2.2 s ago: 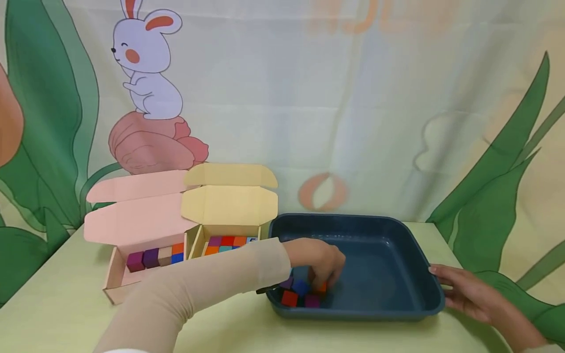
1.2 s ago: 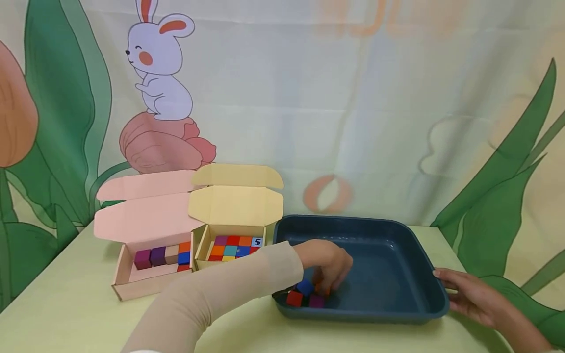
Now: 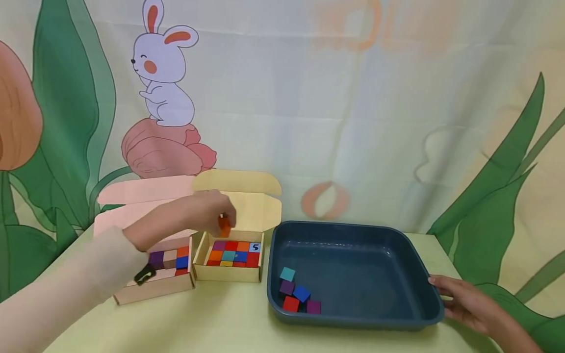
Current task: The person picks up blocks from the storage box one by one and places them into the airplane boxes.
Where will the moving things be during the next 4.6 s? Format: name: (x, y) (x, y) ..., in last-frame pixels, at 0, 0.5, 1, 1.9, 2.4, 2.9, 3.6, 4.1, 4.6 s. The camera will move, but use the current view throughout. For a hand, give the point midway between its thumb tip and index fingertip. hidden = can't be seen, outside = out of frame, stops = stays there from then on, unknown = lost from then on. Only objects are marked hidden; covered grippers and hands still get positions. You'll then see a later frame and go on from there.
orange block: (223, 227) (164, 249) (165, 268) (172, 274) (171, 275) stops
magenta-purple block: (313, 307) (313, 307) (313, 307) (313, 307) (313, 307) (313, 307) hidden hidden (339, 291)
left hand: (227, 228) (174, 243) (173, 261) (180, 262) (179, 262) (222, 235) (314, 297) (305, 295) (325, 284)

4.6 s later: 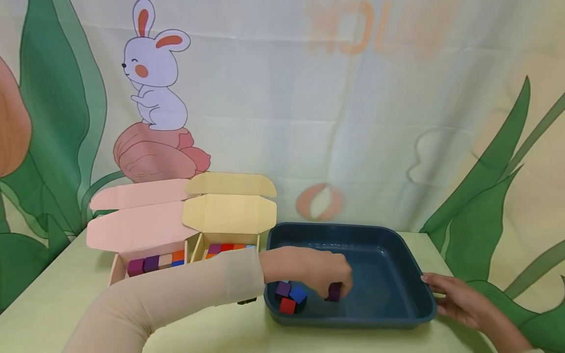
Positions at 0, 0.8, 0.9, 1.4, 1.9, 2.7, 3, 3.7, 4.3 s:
magenta-purple block: (334, 291) (224, 235) (198, 236) (162, 261) (165, 268) stops
blue block: (298, 294) (298, 294) (298, 294) (298, 294) (298, 294) (298, 294) (298, 294) (298, 294) (315, 291)
left hand: (321, 284) (227, 237) (204, 237) (173, 260) (175, 264) (178, 261) unknown

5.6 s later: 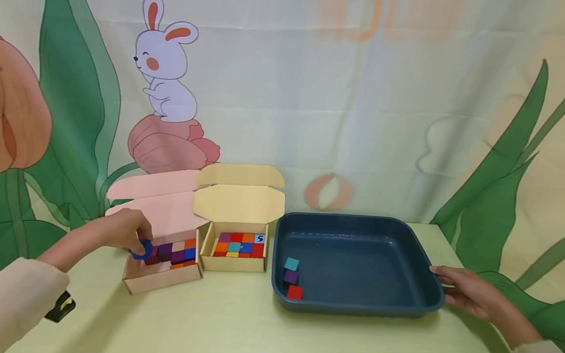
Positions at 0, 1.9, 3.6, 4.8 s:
blue block: (142, 250) hidden (162, 269) (162, 269)
left hand: (158, 243) (282, 231) (309, 244) unknown

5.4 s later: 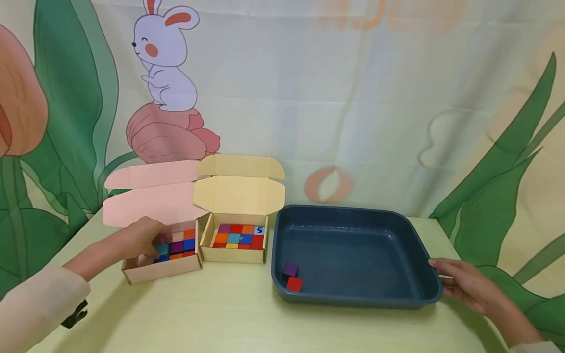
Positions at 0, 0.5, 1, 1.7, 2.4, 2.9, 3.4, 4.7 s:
dark purple block: (290, 270) (290, 270) (290, 270) (294, 271) (308, 249) (218, 219) (141, 249) hidden
left hand: (175, 244) (172, 248) (190, 239) (288, 265) (299, 243) (224, 223) (154, 242) unknown

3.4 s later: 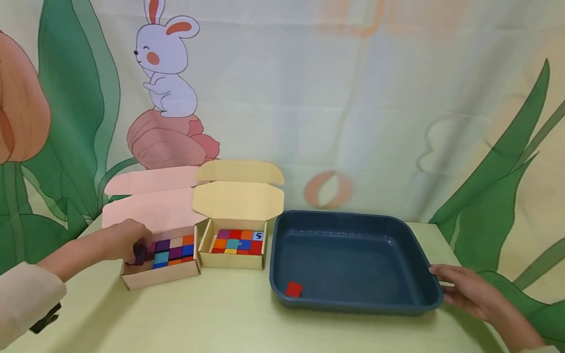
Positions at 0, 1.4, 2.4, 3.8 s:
red block: (294, 289) (294, 289) (324, 249) hidden

